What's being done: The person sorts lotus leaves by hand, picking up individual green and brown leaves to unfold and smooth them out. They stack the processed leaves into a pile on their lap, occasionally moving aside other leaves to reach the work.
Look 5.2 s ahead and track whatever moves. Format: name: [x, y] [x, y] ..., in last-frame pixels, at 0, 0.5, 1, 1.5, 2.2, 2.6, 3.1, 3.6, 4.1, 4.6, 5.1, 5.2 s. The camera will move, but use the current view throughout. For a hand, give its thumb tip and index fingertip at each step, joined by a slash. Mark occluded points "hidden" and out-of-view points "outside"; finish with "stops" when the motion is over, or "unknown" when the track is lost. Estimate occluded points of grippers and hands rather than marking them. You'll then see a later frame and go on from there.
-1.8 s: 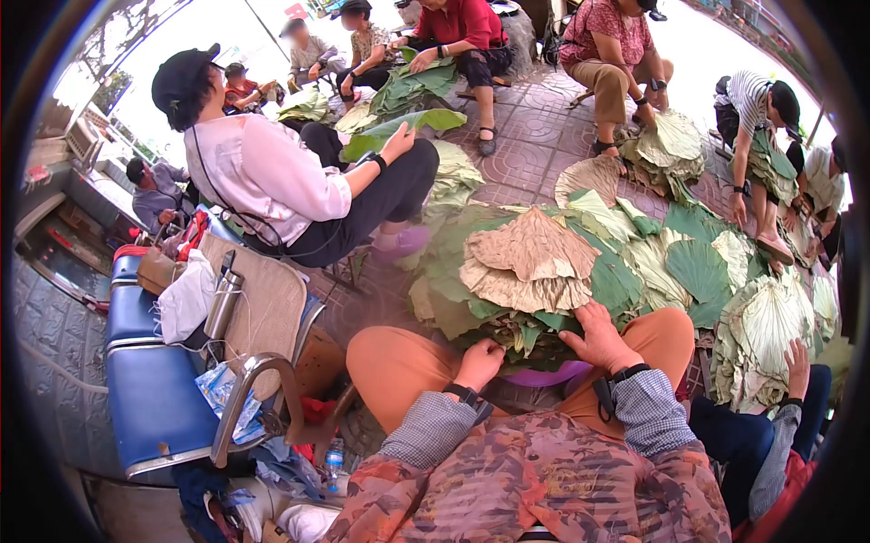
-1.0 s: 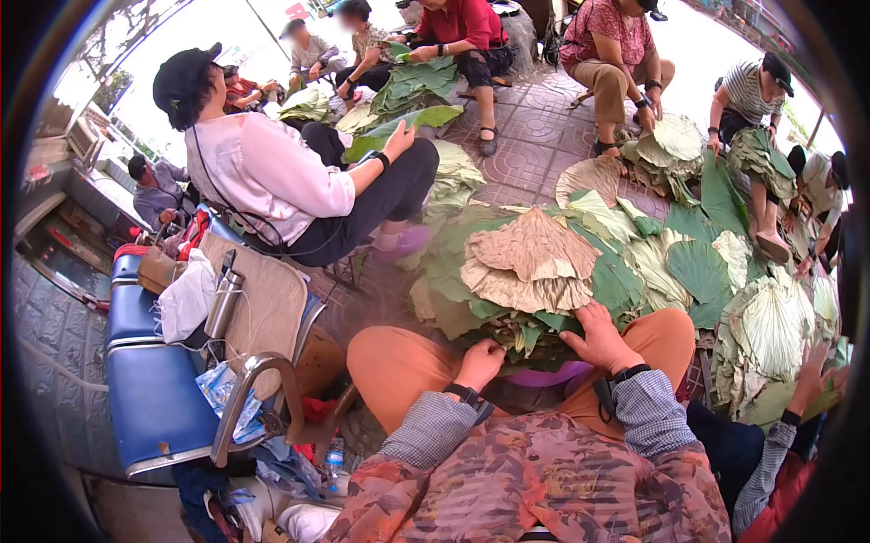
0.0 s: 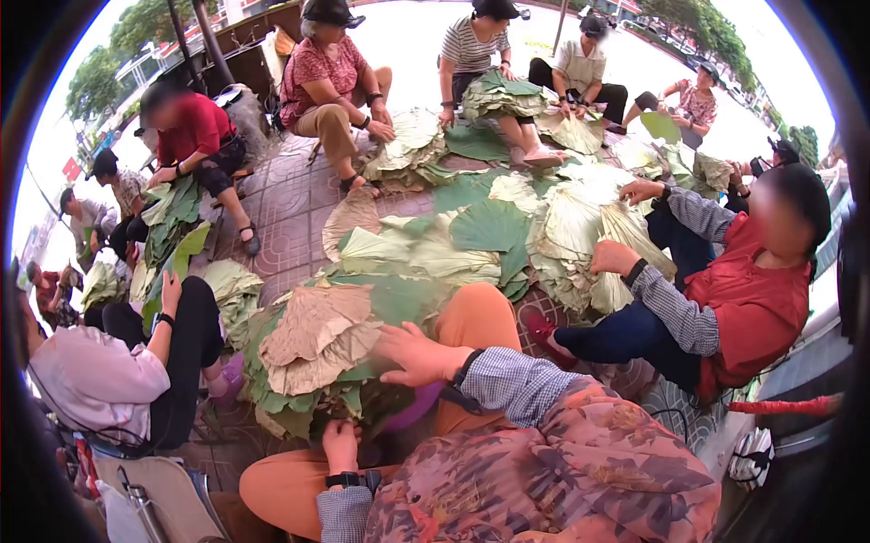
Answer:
left hand: [348, 420]/[352, 420] [344, 419]/[349, 423] [270, 433]/[279, 436] [246, 418]/[252, 416] [265, 414]/[272, 414] [264, 416]/[271, 415] [264, 415]/[271, 415] [264, 416]/[271, 416] [264, 418]/[271, 417] [261, 420]/[266, 419] [263, 404]/[253, 391] [290, 390]/[273, 368]
right hand: [387, 380]/[375, 347] [463, 392]/[451, 371] [425, 401]/[411, 386] [396, 370]/[390, 361] [390, 388]/[380, 379] [390, 391]/[380, 381] [389, 393]/[379, 382] [390, 394]/[380, 382] stops

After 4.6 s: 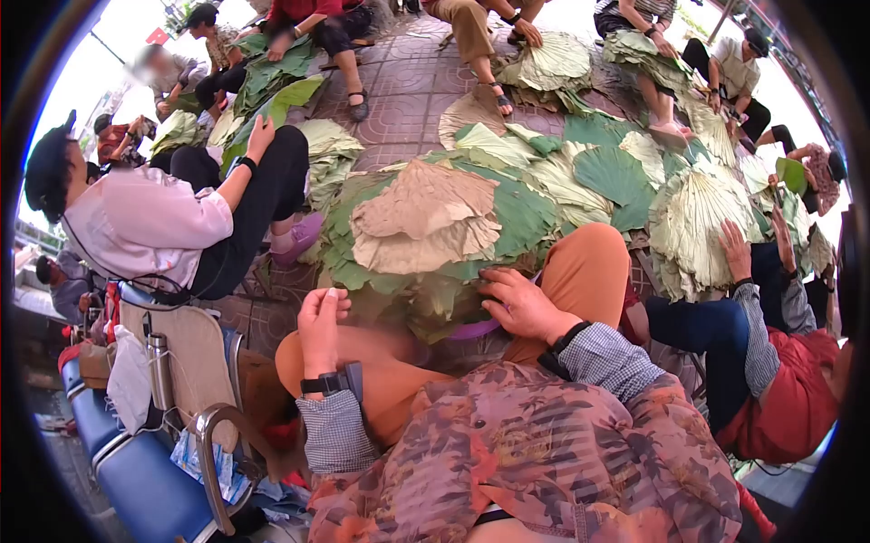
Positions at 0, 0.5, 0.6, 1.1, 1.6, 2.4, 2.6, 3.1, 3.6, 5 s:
dried brown lotus leaf: [424, 217] [424, 217] [424, 217] [426, 210] [426, 209] [441, 205] [434, 214] [431, 211] [454, 210] [445, 180]
left hand: [332, 292]/[338, 292] [349, 277]/[341, 259] [389, 269]/[378, 238] [439, 264]/[440, 222] [439, 250]/[432, 220] [411, 215]/[412, 207] [429, 252]/[427, 232] [426, 251]/[426, 230] [425, 238]/[445, 225] [395, 205]/[395, 194]
right hand: [488, 306]/[484, 291] [489, 311]/[483, 295] [490, 312]/[484, 295] [495, 313]/[490, 300] [494, 314]/[488, 301] [496, 315]/[491, 303] [495, 316]/[490, 304] [496, 317]/[491, 306] stops

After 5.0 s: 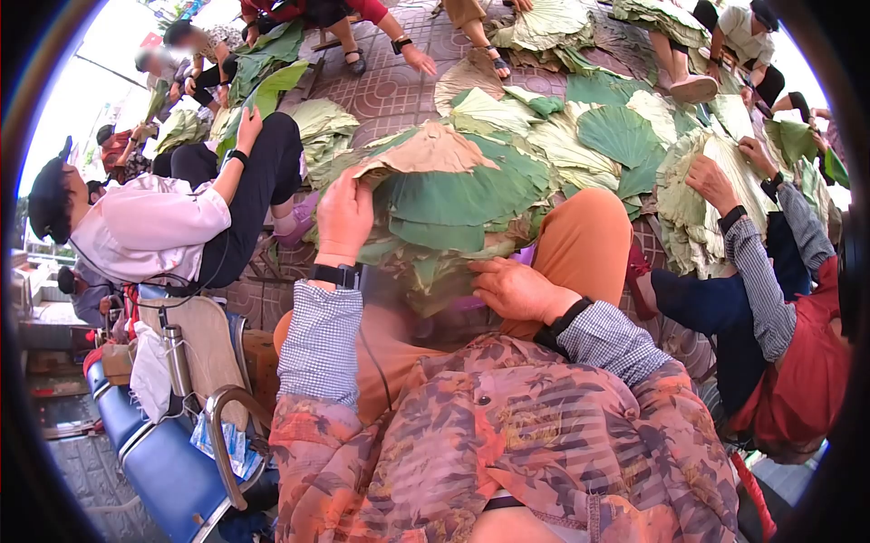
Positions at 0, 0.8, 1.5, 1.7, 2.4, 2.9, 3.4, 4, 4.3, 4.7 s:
dried brown lotus leaf: [424, 152] [423, 193] stops
bunch of pale and green lotus leaves: [572, 153] [572, 153] [572, 153] [572, 153] [572, 153] [578, 153] [626, 77] [727, 85] [741, 150] [733, 173]
left hand: [365, 185]/[364, 173] [427, 240]/[419, 221] [309, 268]/[296, 248] [275, 299]/[264, 287] [285, 265]/[282, 268] [306, 242]/[299, 252] [284, 270]/[282, 271] [280, 282]/[279, 278] [287, 278]/[285, 278] [289, 275]/[285, 276]
right hand: [481, 295]/[478, 286] [481, 295]/[477, 287] [620, 186]/[612, 170] [623, 206]/[623, 203] [603, 207]/[602, 214] [602, 193]/[600, 198] [644, 83]/[641, 79] [759, 102]/[754, 94] [783, 198]/[782, 195] [766, 218]/[764, 216]

